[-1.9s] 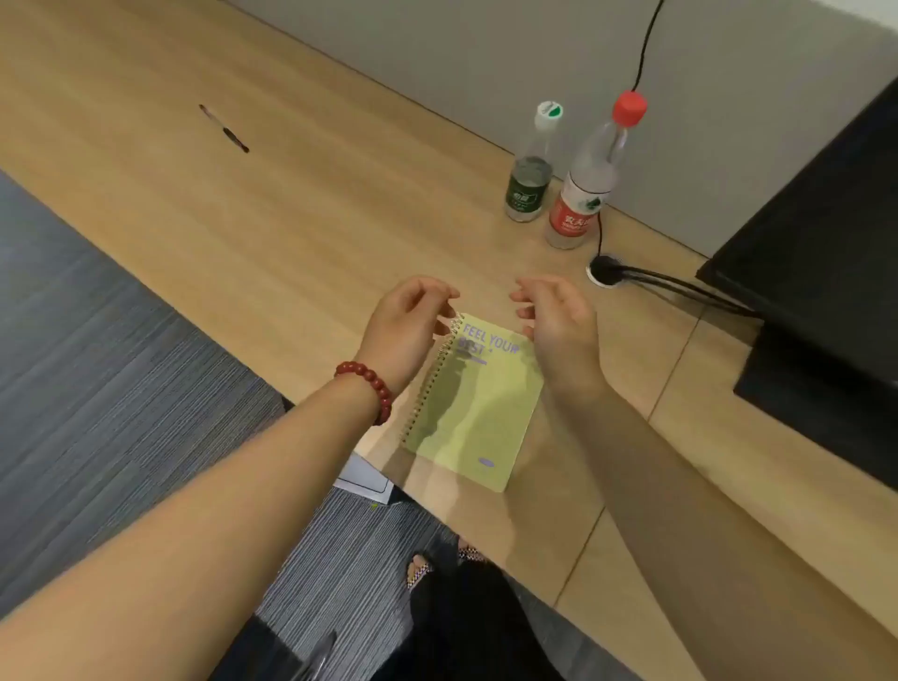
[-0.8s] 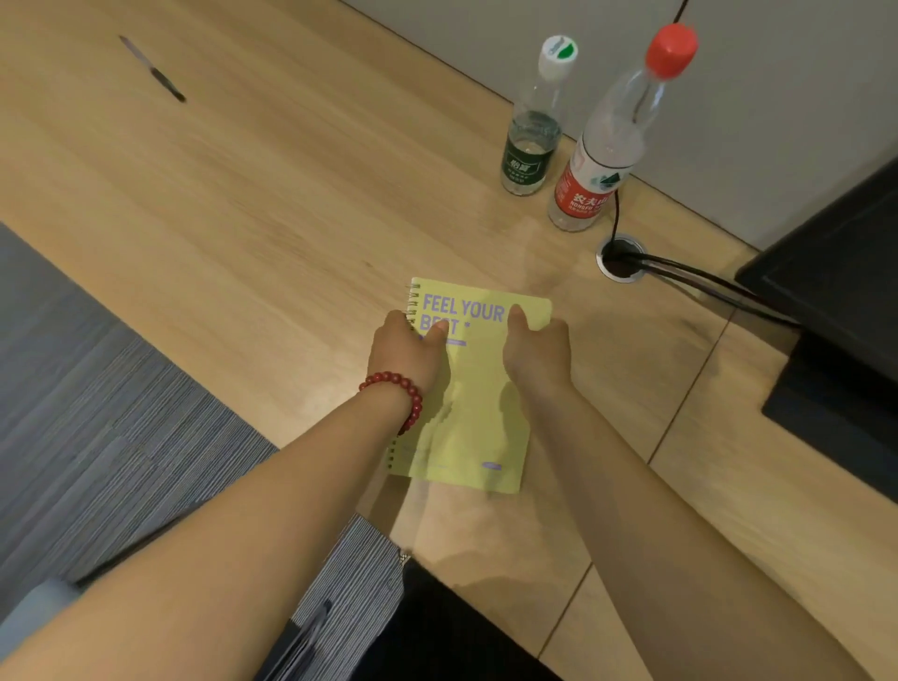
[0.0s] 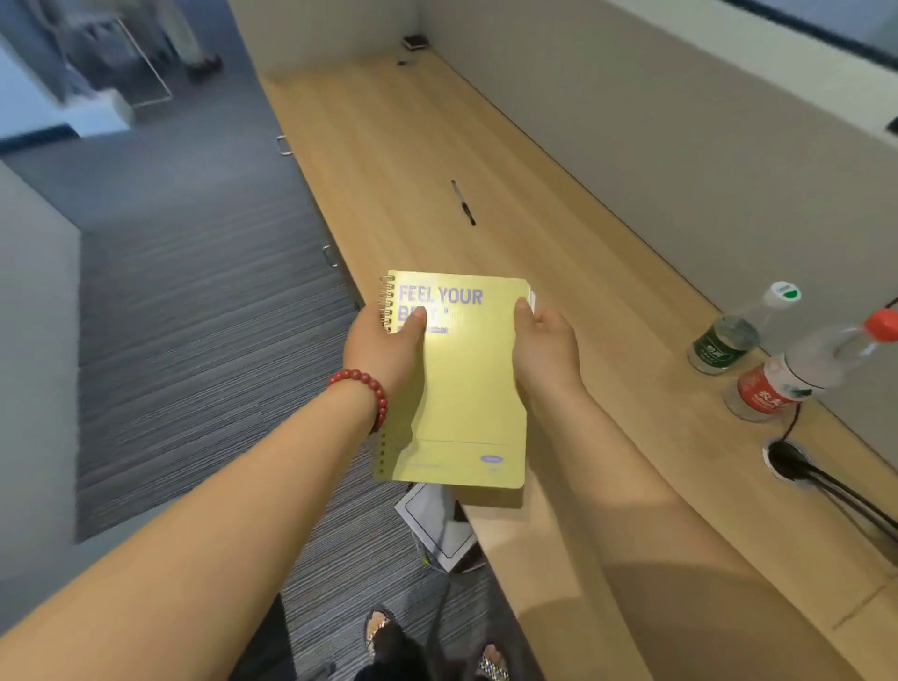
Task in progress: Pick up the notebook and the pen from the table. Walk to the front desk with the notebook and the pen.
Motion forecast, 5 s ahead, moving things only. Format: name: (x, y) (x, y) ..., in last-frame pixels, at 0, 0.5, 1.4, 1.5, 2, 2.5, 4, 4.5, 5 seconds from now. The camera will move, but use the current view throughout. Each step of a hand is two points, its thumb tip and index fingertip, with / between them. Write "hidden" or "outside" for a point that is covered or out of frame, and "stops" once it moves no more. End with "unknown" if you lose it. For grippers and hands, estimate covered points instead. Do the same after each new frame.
yellow spiral notebook: (456, 379) (218, 256) (238, 70) (248, 62) (322, 70) (397, 111) (391, 56) outside outside
clear pen with black cap: (463, 202) (463, 202) (463, 202) (463, 202) hidden hidden (454, 55) outside outside
left hand: (420, 302)/(415, 308) (176, 179)/(178, 192) (221, 29)/(227, 44) (236, 23)/(243, 40) (334, 41)/(336, 48) (420, 82)/(417, 93) (395, 24)/(394, 42) outside outside
right hand: (524, 297)/(521, 325) (301, 169)/(296, 198) (289, 36)/(290, 50) (300, 32)/(301, 47) (381, 57)/(378, 64) (467, 120)/(451, 110) (431, 52)/(423, 55) outside outside

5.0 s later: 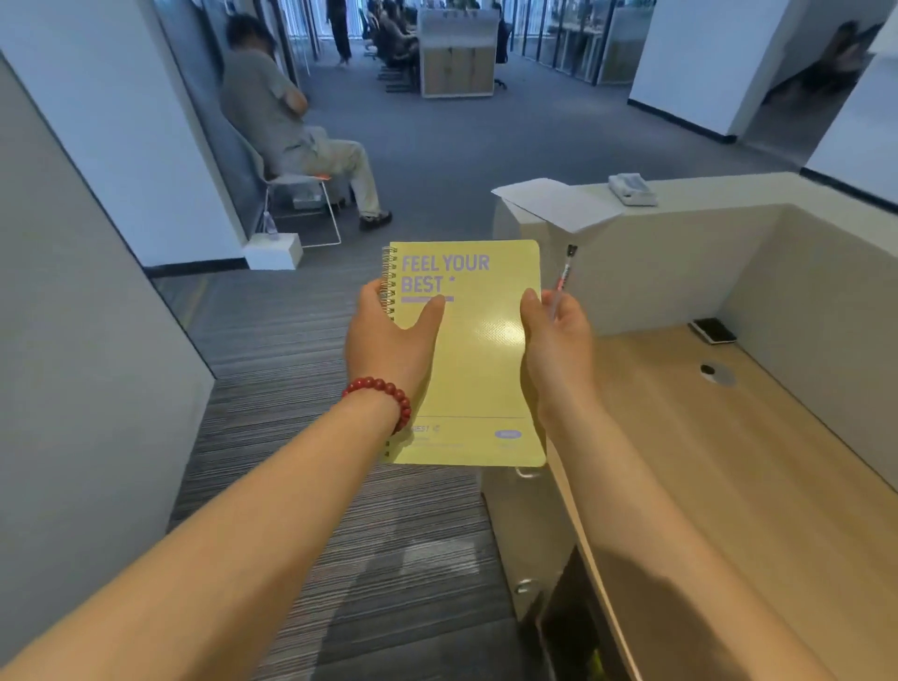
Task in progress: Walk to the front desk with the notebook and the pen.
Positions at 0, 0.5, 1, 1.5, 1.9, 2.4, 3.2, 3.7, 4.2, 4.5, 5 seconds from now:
yellow spiral notebook: (464, 352) (318, 276) (327, 182) (355, 138) (397, 110) (504, 115) (644, 111) (720, 124) (871, 125) outside outside
clear pen with black cap: (561, 286) (373, 209) (367, 131) (382, 96) (416, 72) (532, 87) (678, 99) (757, 120) outside outside outside
left hand: (439, 292)/(396, 275) (272, 220)/(263, 225) (294, 139)/(292, 149) (333, 107)/(331, 111) (398, 83)/(391, 84) (514, 87)/(512, 90) (666, 88)/(668, 89) (749, 101)/(757, 106) outside outside outside
right hand: (524, 291)/(524, 306) (358, 224)/(360, 230) (357, 145)/(354, 151) (379, 112)/(376, 115) (416, 85)/(414, 92) (530, 99)/(527, 101) (667, 99)/(661, 99) (742, 113)/(739, 110) outside outside outside

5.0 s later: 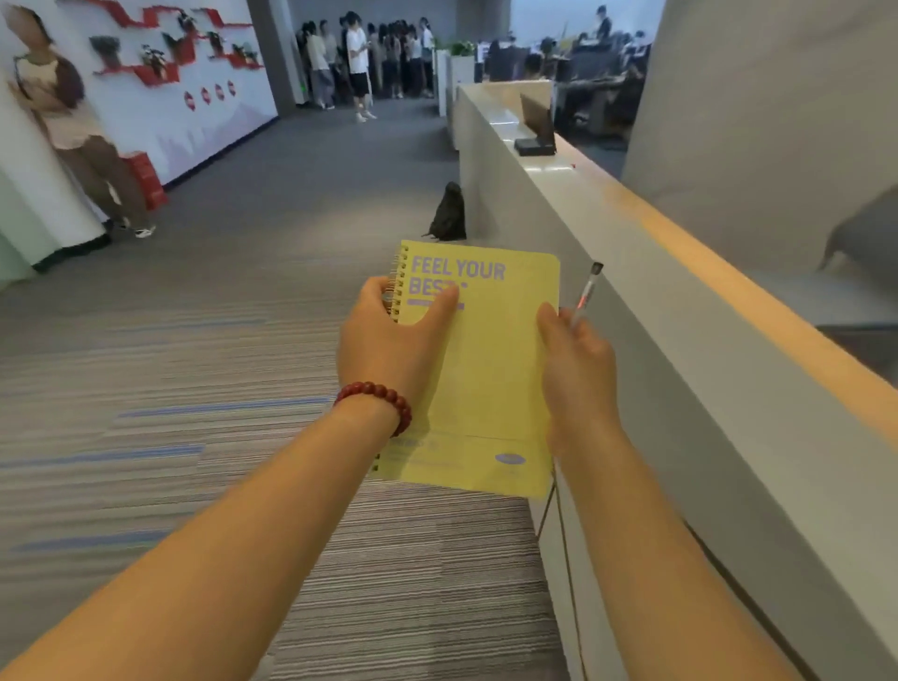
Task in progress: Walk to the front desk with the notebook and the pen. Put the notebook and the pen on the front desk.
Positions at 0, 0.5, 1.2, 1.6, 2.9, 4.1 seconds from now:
yellow spiral notebook: (470, 368) (599, 247) (727, 265) (704, 302) (684, 334) (683, 322)
clear pen with black cap: (584, 296) (696, 213) (845, 259) (812, 287) (805, 373) (783, 407)
left hand: (452, 283)/(419, 287) (612, 187)/(573, 184) (777, 232)/(748, 221) (766, 272)/(766, 249) (747, 326)/(762, 289) (764, 318)/(755, 314)
right hand: (537, 308)/(527, 322) (662, 222)/(653, 223) (819, 272)/(811, 277) (790, 310)/(811, 297) (794, 395)/(822, 405) (765, 335)/(794, 328)

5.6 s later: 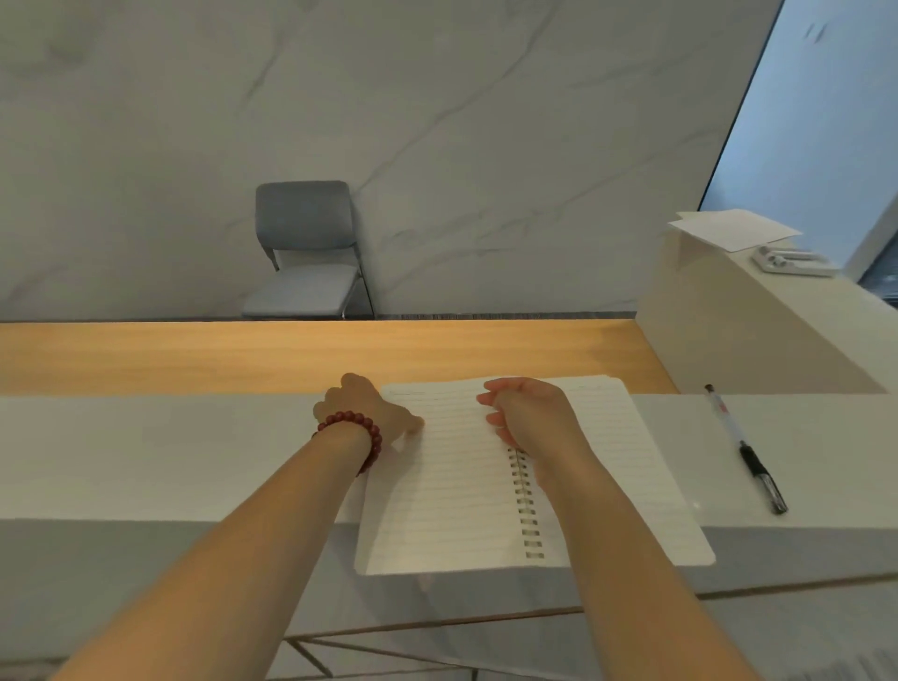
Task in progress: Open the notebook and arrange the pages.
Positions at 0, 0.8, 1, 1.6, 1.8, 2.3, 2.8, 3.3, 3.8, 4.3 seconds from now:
clear pen with black cap: (745, 449) (745, 454) (745, 456) (681, 449) (663, 448) stops
left hand: (422, 417)/(372, 399) (663, 376)/(644, 352) (723, 385)/(705, 362) (662, 388)/(653, 372) (618, 392)/(610, 378) (534, 415)/(513, 379) (530, 438)/(477, 408) (539, 440)/(487, 397) unknown
right hand: (500, 403)/(480, 387) (688, 382)/(680, 365) (744, 401)/(737, 384) (682, 424)/(674, 400) (662, 426)/(653, 404) (597, 415)/(595, 391) (551, 436)/(557, 395) (554, 435)/(560, 395) (555, 432)/(561, 392) (568, 418)/(565, 390)

